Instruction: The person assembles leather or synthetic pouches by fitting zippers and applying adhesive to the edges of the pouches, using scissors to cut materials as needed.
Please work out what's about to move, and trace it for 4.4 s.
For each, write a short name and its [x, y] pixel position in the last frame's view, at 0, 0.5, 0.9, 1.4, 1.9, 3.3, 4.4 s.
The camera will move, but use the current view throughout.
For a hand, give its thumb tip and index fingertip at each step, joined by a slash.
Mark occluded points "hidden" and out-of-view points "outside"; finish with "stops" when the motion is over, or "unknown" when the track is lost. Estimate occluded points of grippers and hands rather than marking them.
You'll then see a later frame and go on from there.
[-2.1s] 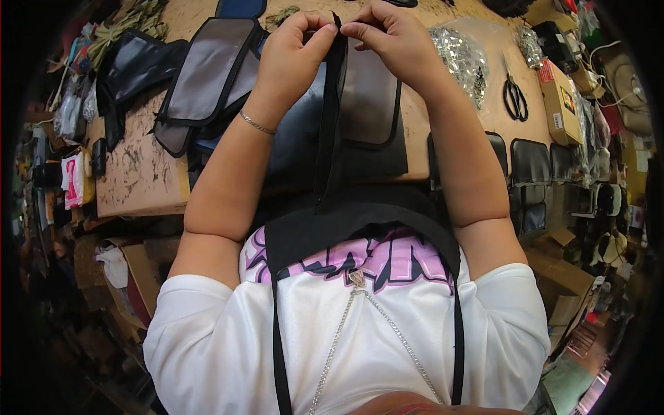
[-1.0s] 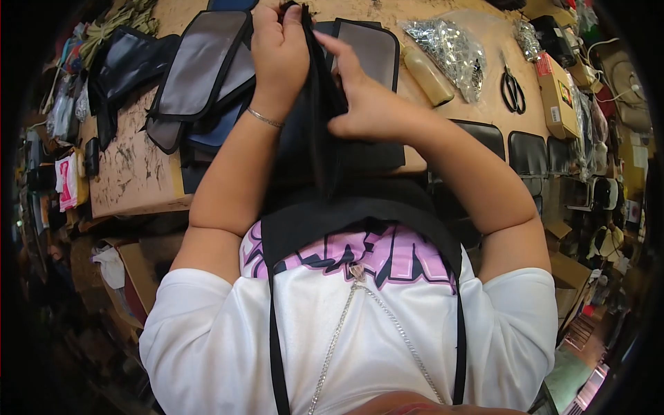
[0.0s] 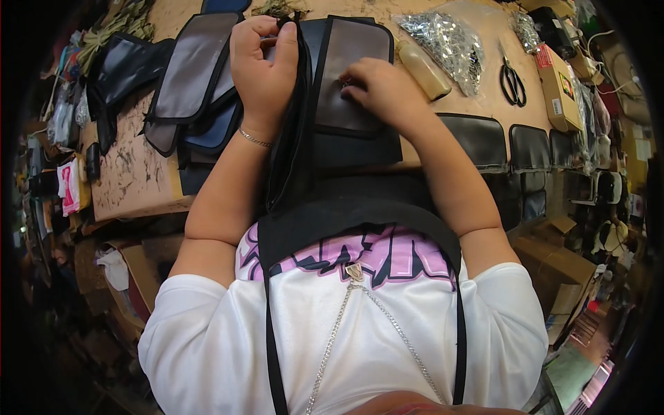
grey zip pouch with black trim: [293, 116] [302, 115] [305, 112] [303, 118] [302, 119] [303, 122] [310, 130]
metal zipper slider: hidden [368, 30] [356, 37] [351, 33] [351, 41] [329, 43] [329, 49]
left hand: [294, 27]/[281, 28] [326, 26]/[322, 15] [332, 24]/[328, 12] [347, 25]/[325, 17] [339, 30]/[320, 29] [328, 32]/[329, 26] [321, 36]/[306, 42]
right hand: [350, 89]/[347, 77] [384, 29]/[367, 23] [366, 40]/[360, 32] [362, 28]/[361, 19] [362, 34]/[359, 22] [340, 33]/[347, 24] [339, 40]/[333, 28]

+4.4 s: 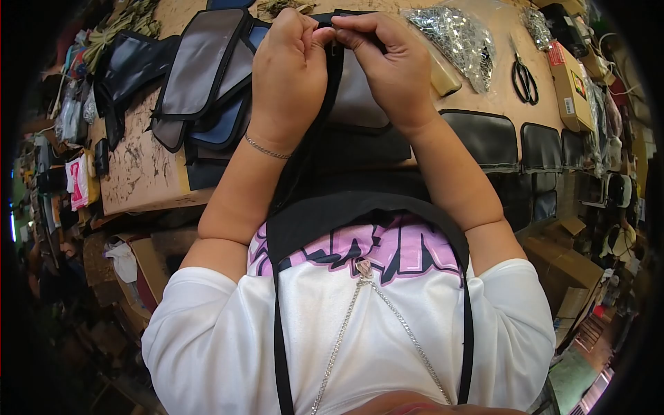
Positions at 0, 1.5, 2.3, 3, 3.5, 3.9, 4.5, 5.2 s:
grey zip pouch with black trim: [314, 127] [304, 124] [296, 132] [284, 121] [310, 114] [311, 108] [305, 107] [299, 111]
metal zipper slider: [333, 44] hidden hidden [307, 30] [302, 17] [297, 8] [273, 14] hidden
left hand: [324, 31]/[308, 37] [335, 35]/[341, 27] [309, 42]/[311, 39] [301, 35]/[307, 16] [320, 7]/[322, 10] [286, 13]/[291, 14] [269, 23]/[273, 24] [273, 23]/[271, 20]
right hand: [343, 35]/[336, 23] [328, 45]/[326, 33] [313, 48]/[314, 33] [311, 40]/[307, 24] [333, 4]/outside [305, 17]/[300, 2] [289, 22]/[284, 12] [277, 30]/[278, 12]

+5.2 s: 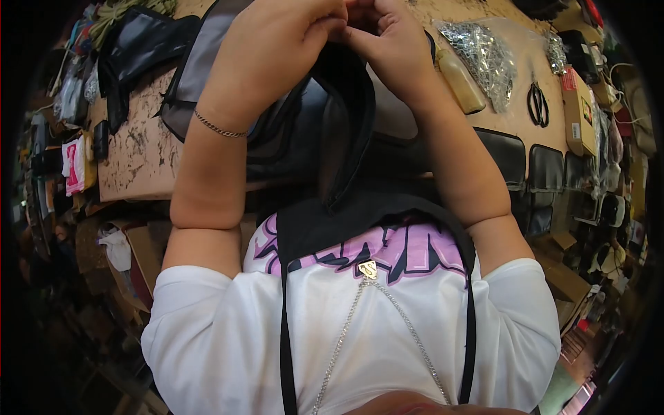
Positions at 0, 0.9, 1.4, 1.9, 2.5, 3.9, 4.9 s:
grey zip pouch with black trim: [348, 119] [357, 113] [348, 111] [371, 126] [375, 120] [419, 188] [412, 187]
black scissors: [536, 100] [536, 100] [536, 100] [536, 100] [536, 100] [540, 101] [462, 162]
metal zipper slider: hidden hidden hidden [333, 33] hidden [295, 248] [301, 245]
left hand: [336, 21]/[334, 18] [340, 15]/[340, 15] [343, 10]/[338, 8] [329, 17]/[327, 32] [350, 36]/[350, 34] [439, 129]/[443, 134] [439, 132]/[436, 136]
right hand: [330, 27]/[333, 8] [334, 21]/[331, 17] [345, 38]/[352, 20] [354, 65]/[344, 55] [353, 84]/[348, 67] [538, 103]/[538, 111] [471, 211]/[463, 186]

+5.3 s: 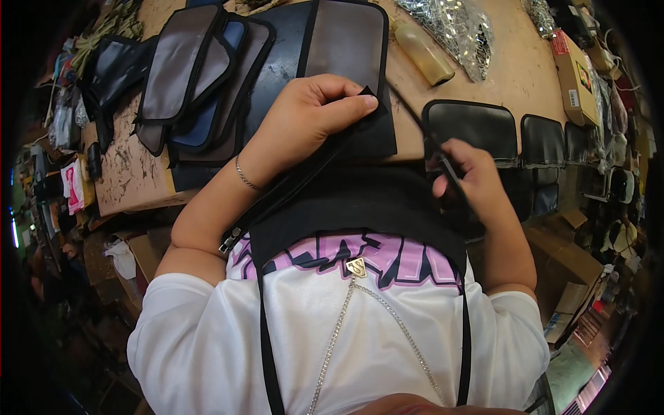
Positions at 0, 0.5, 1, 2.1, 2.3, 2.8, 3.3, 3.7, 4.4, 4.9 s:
grey zip pouch with black trim: [301, 176] [145, 66] [159, 67] stops
grey zip pouch with black trim: [348, 47] [348, 47] [325, 69] [346, 121] [352, 117] [362, 128] [385, 112] [325, 109] [295, 102] [284, 96]
black scissors: [431, 140] [535, 56] [526, 62] stops
left hand: [370, 105]/[368, 114] [75, 91]/[75, 90] [189, 76]/[166, 72] [327, 6]/outside [334, 6]/[337, 2] [339, 8]/[333, 14] outside/[328, 4] outside outside [273, 1]/outside
right hand: [434, 174]/[435, 163] [527, 59]/[534, 66] [325, 59]/[294, 60] [329, 26]/outside [343, 16]/outside [346, 59]/[325, 8] [381, 36]/outside [439, 17]/outside [477, 37]/[477, 38] outside

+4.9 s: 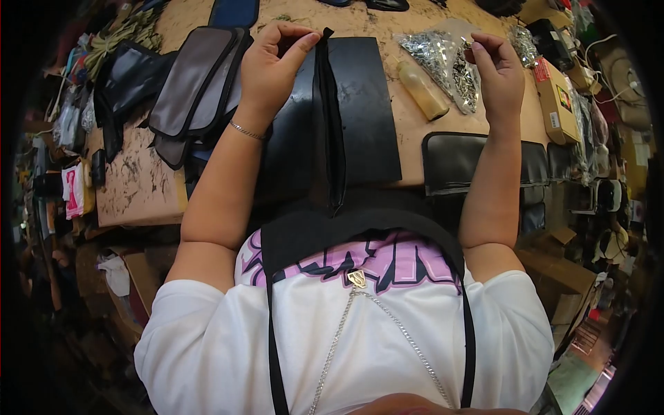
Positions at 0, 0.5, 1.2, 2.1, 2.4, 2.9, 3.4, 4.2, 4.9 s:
grey zip pouch with black trim: [328, 122] [333, 126] [327, 124] [332, 129] [334, 131] [332, 129] [319, 128] [310, 135] [292, 140]
metal zipper slider: [470, 41] [477, 71] [474, 72] [339, 41] [348, 52] [343, 44] [301, 43] [291, 47] [300, 62]
left hand: [312, 38]/[312, 32] [313, 40]/[312, 34] [306, 38]/[306, 32] [325, 48]/[314, 26] [333, 50]/[322, 28] [327, 47]/[328, 27] [285, 46]/[295, 33] [280, 48]/[289, 35] [288, 59]/[296, 47]
right hand: [478, 44]/[473, 36] [478, 72]/[479, 67] [482, 68]/[481, 61] [349, 45]/[343, 37] [357, 47]/[349, 43] [349, 43]/[339, 26] [311, 48]/[307, 37] [297, 64]/[298, 56] [308, 64]/[305, 54]

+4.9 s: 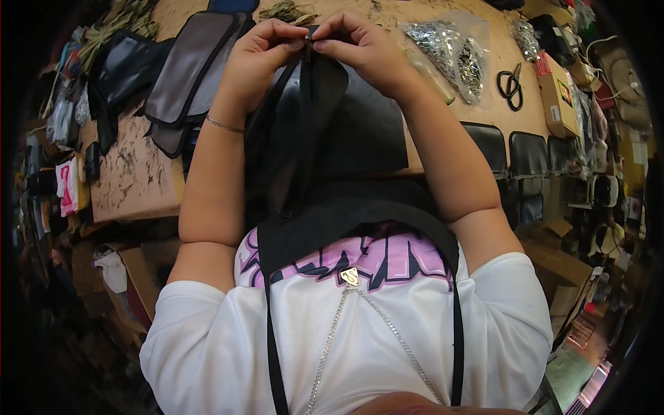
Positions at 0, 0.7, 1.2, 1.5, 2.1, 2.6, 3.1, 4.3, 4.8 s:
grey zip pouch with black trim: [299, 124] [307, 135] [306, 135] [311, 131] [316, 132] [317, 134] [316, 134] [319, 139] [320, 139]
metal zipper slider: [308, 45] [320, 54] [333, 40] [342, 40] [342, 54] [342, 53] [341, 49] [342, 50] hidden
left hand: [296, 42]/[304, 29] [303, 49]/[313, 39] [322, 39]/[325, 30] [331, 40]/[333, 33] [338, 47]/[337, 41] [334, 49]/[334, 41] [333, 50]/[326, 44] [335, 52]/[326, 55] [330, 50]/[322, 55]
right hand: [318, 46]/[314, 37] [330, 47]/[344, 40] [340, 49]/[356, 41] [349, 49]/[369, 41] [357, 53]/[365, 46] [357, 48]/[362, 39] [353, 51]/[348, 39] [352, 54]/[349, 42] [352, 56]/[349, 48]

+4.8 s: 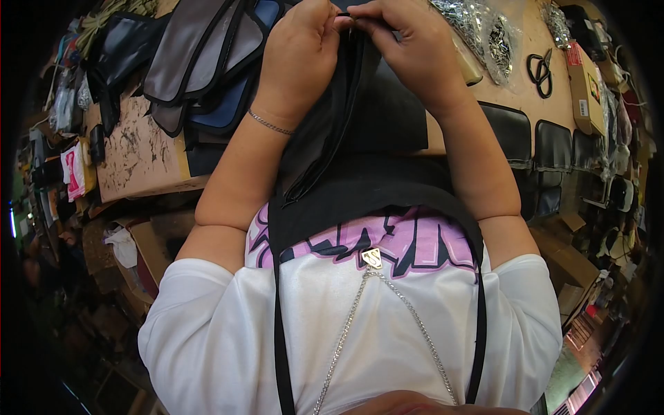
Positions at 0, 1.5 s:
grey zip pouch with black trim: [329, 116] [375, 85]
left hand: [341, 15]/[330, 21] outside/[347, 14]
right hand: [367, 22]/[364, 13] [372, 38]/[377, 8]

